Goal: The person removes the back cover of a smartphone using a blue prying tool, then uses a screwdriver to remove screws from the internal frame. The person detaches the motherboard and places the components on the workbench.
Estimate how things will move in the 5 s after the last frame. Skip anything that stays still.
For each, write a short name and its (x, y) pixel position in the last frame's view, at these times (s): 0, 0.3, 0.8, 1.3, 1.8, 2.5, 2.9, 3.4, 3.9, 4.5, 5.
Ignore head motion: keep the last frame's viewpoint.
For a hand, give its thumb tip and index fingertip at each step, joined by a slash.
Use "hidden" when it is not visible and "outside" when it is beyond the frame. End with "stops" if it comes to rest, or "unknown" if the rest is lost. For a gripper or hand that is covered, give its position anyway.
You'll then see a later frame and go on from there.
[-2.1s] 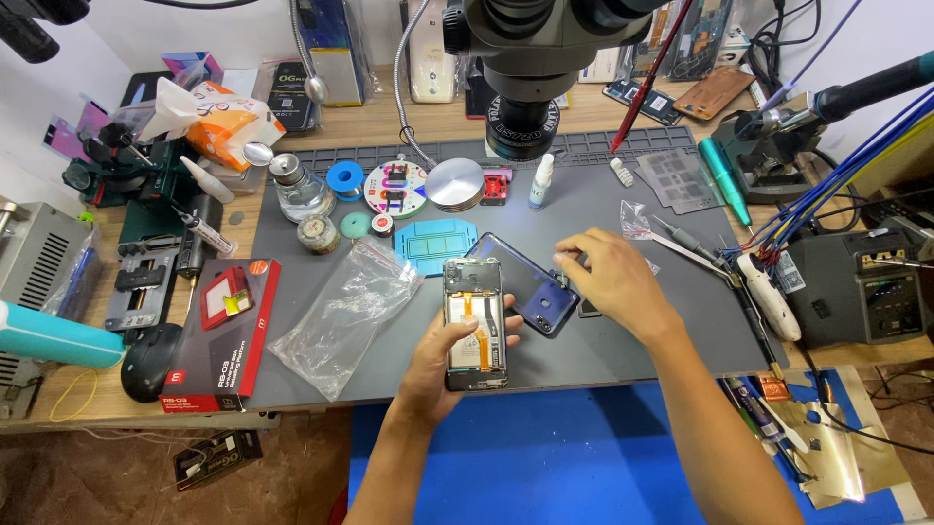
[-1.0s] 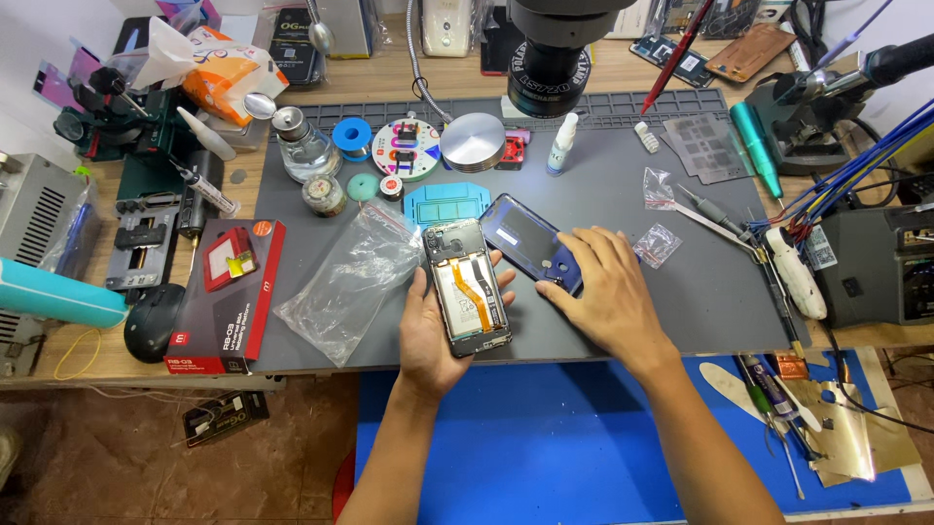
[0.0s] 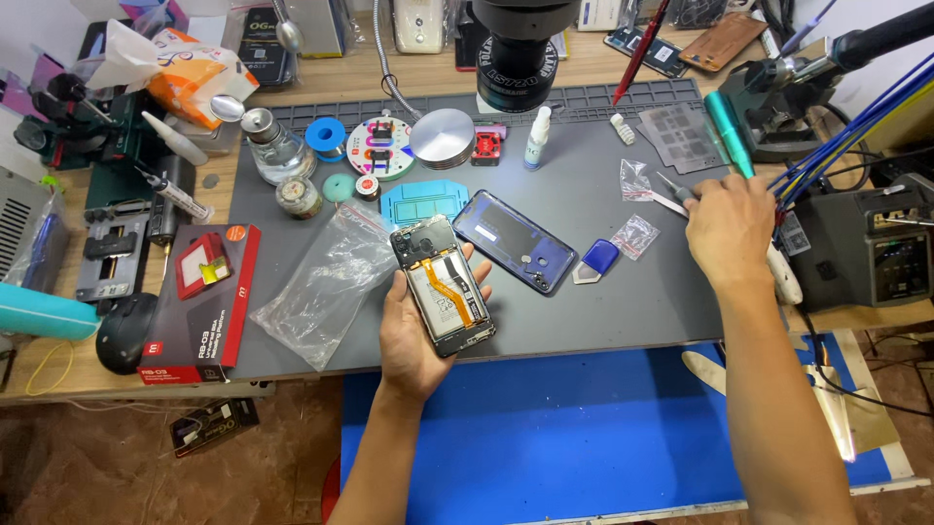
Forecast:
opened smartphone body: (442, 286) (427, 285) (418, 310) (439, 307) (462, 314) (470, 306) stops
dark blue phone back cover: (514, 242) (514, 242) (515, 244) (540, 249) (503, 227) stops
gray precision screwdriver: (683, 194) (695, 183) (564, 254) (598, 270) (575, 278) (560, 273) (540, 264) (525, 263) (507, 272) (528, 267) (534, 274)
left hand: (399, 271)/(447, 242) (402, 276)/(432, 243) (390, 297)/(410, 261) (449, 297)/(458, 270) (457, 296)/(482, 280) (471, 296)/(474, 279) (472, 291)/(472, 283) (475, 293)/(470, 283) (476, 294)/(471, 286) (480, 292)/(483, 287) (476, 295)/(485, 286)
right hand: (691, 198)/(698, 193) (693, 195)/(706, 178) (535, 287)/(563, 240) (565, 279)/(578, 259) (570, 281)/(565, 268) (539, 277)/(544, 269) (524, 270)/(525, 261) (515, 270)/(519, 261) (509, 280)/(514, 269) (525, 257)/(550, 257) (532, 265)/(552, 266)

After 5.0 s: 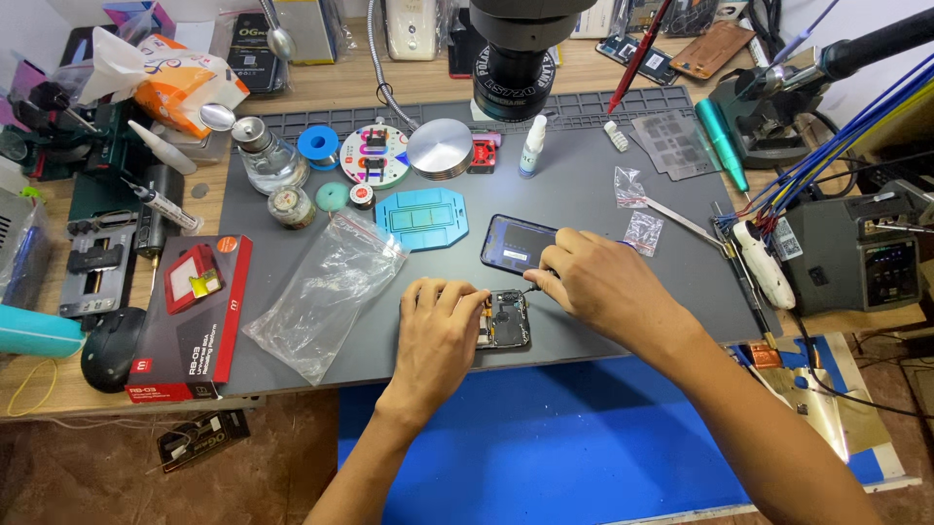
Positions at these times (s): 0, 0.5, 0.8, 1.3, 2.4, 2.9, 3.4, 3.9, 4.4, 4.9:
gray precision screwdriver: (536, 284) hidden hidden hidden (582, 266) (631, 275) (605, 295) (558, 298) (531, 305) hidden
left hand: (476, 305)/(486, 297) (484, 311)/(486, 296) (487, 312)/(485, 297) (486, 311)/(483, 295) (517, 297)/(519, 290) (515, 298)/(517, 284) (520, 278)/(514, 261) (518, 246)/(519, 240) (482, 314)/(490, 304) (476, 319)/(483, 309)
right hand: (533, 275)/(553, 275) (527, 290)/(537, 273) (535, 291)/(541, 272) (525, 296)/(528, 252) (572, 272)/(578, 263) (621, 281)/(625, 269) (598, 300)/(595, 287) (554, 305)/(556, 295) (533, 306)/(547, 302) (526, 310)/(543, 302)

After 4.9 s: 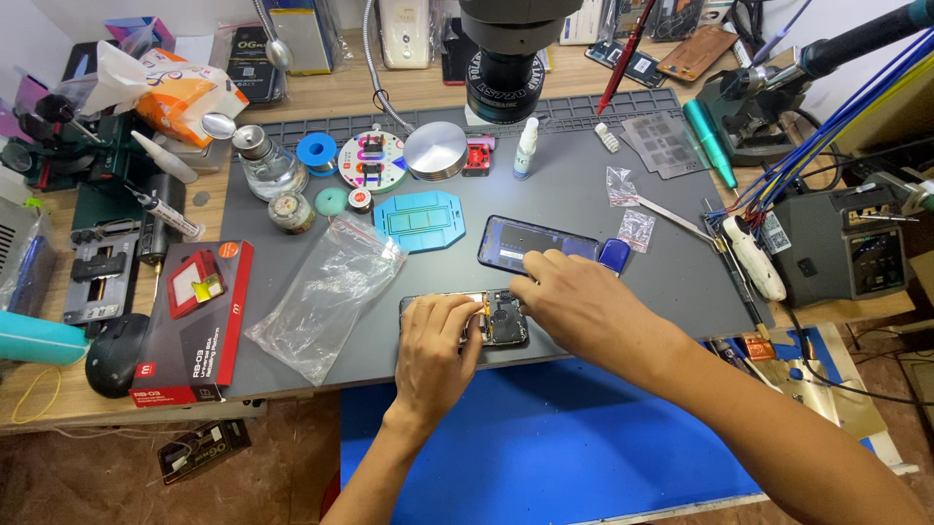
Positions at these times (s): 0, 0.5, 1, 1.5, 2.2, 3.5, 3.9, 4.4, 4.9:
gray precision screwdriver: hidden hidden hidden hidden (526, 295) (555, 308) (551, 310) hidden hidden
left hand: (475, 317)/(481, 307) (474, 318)/(479, 308) (475, 318)/(480, 309) (475, 317)/(480, 310) (476, 319)/(481, 310) (509, 252)/(502, 247) (499, 256)/(509, 248) (509, 344)/(513, 339) (504, 345)/(510, 338)
right hand: (524, 308)/(539, 300) (524, 304)/(541, 299) (519, 296)/(539, 294) (526, 299)/(522, 271) (539, 309)/(526, 285) (550, 311)/(557, 304) (549, 313)/(554, 308) (514, 325)/(518, 315) (548, 336)/(521, 311)

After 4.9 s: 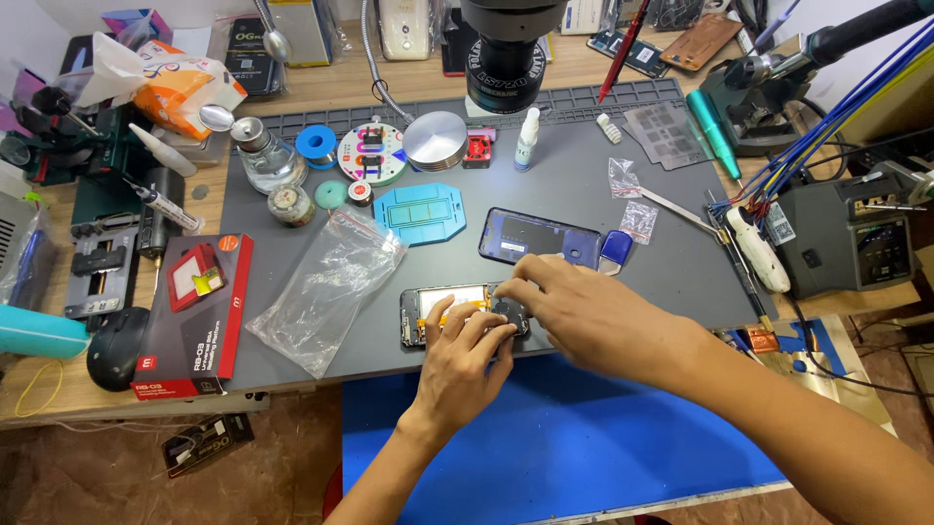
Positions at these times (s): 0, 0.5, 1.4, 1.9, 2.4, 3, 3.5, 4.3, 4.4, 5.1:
gray precision screwdriver: hidden hidden (585, 289) (602, 294) (600, 295) (575, 307) (530, 326) hidden hidden hidden
left hand: (507, 337)/(512, 330) (523, 322)/(518, 317) (523, 317)/(517, 317) (520, 254)/(509, 255) (494, 283)/(507, 278) (506, 341)/(508, 339) (510, 339)/(510, 335) (525, 328)/(515, 324) (533, 329)/(519, 329) (534, 327)/(520, 327)
right hand: (551, 328)/(523, 302) (537, 328)/(524, 298) (564, 299)/(571, 284) (588, 295)/(592, 289) (590, 292)/(595, 289) (557, 312)/(567, 304) (528, 332)/(535, 312) (524, 335)/(495, 320) (509, 341)/(517, 299) (524, 333)/(528, 292)

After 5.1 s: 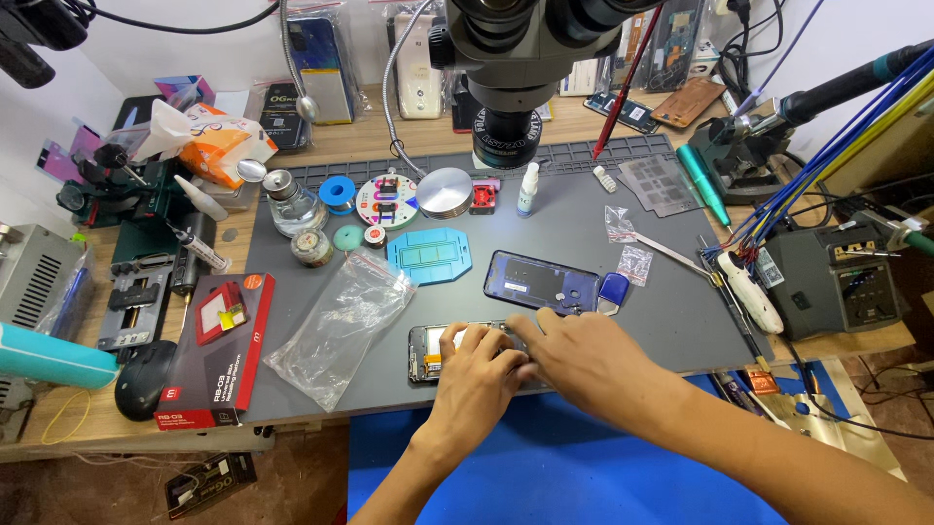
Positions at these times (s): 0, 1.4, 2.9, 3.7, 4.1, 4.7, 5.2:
gray precision screwdriver: hidden (581, 329) hidden hidden hidden (583, 292) (579, 321)
left hand: (534, 363)/(521, 363) (477, 334)/(480, 330) (492, 324)/(480, 327) (492, 326)/(482, 324) (495, 324)/(488, 323) (495, 320)/(488, 320) (490, 279)/(499, 275)
right hand: (524, 369)/(528, 330) (565, 332)/(568, 323) (508, 312)/(508, 305) (502, 321)/(487, 299) (494, 312)/(486, 293) (572, 295)/(571, 283) (575, 324)/(569, 312)

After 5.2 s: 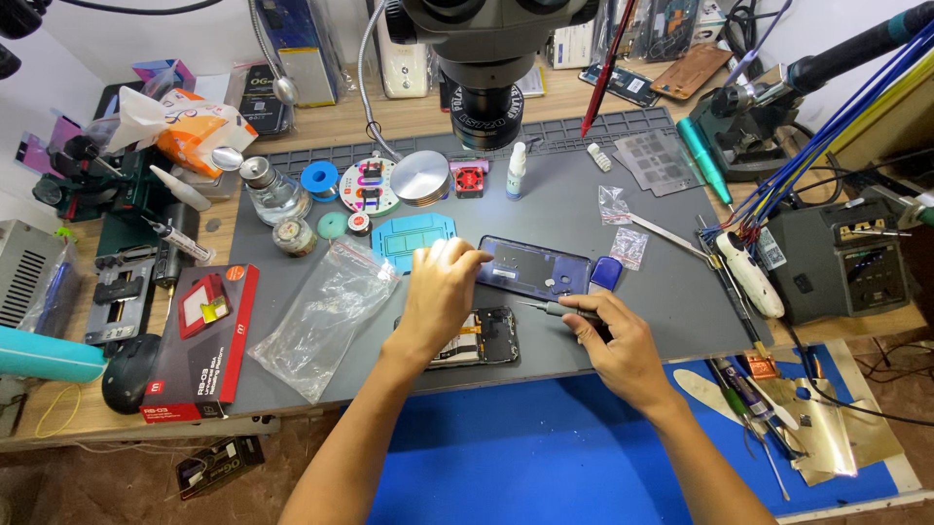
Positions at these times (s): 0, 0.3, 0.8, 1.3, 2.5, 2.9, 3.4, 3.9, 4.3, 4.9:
gray precision screwdriver: (569, 309) (550, 322) (524, 327) hidden hidden hidden (570, 313) (581, 318) (578, 316) (567, 321)
left hand: (479, 266)/(488, 262) (453, 329)/(473, 328) (449, 338)/(468, 336) (452, 340)/(461, 340) (469, 343)/(472, 339) (482, 340)/(477, 337) (482, 338)/(476, 338) (480, 337)/(478, 327) (486, 321)/(481, 313) (481, 278)/(484, 273)
right hand: (565, 313)/(559, 300) (538, 324)/(540, 315) (511, 333)/(515, 325) (480, 331)/(480, 331) (484, 332)/(479, 309) (490, 336)/(482, 303) (564, 316)/(556, 309) (573, 316)/(566, 309) (572, 314)/(565, 307) (563, 318)/(556, 311)

